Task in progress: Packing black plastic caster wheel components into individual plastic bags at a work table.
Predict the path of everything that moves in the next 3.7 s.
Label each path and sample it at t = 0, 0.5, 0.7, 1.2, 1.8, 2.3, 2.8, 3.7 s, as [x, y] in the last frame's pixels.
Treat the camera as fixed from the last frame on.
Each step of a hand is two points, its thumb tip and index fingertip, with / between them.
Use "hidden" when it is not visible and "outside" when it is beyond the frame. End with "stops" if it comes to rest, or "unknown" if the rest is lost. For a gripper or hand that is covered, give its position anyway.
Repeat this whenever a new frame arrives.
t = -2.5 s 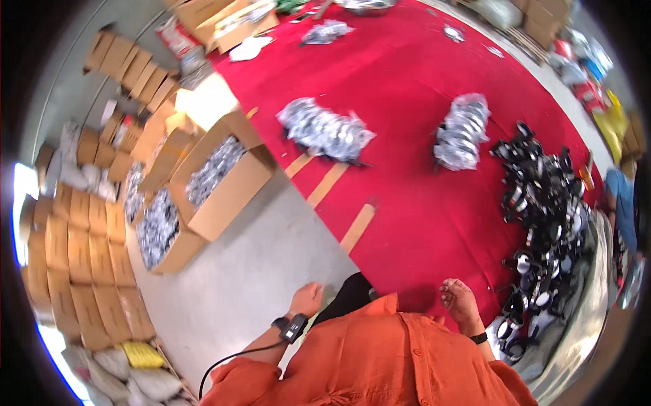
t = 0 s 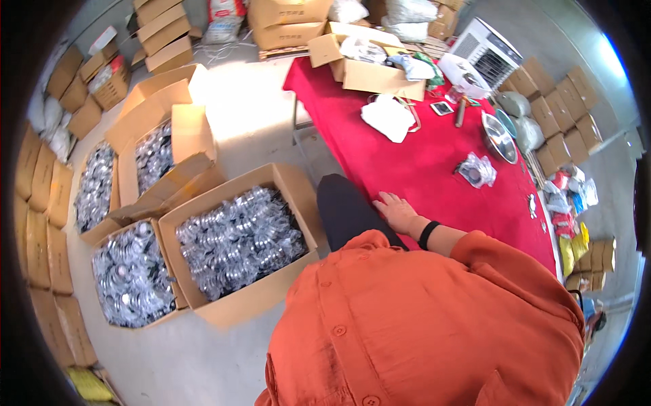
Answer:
right hand: [387, 215]/[378, 202] [379, 218]/[369, 206] [370, 202]/[368, 202] [295, 74]/[293, 73] [288, 92]/[286, 92] [278, 89]/[277, 91] [280, 84]/[283, 88] [346, 65]/[347, 71]

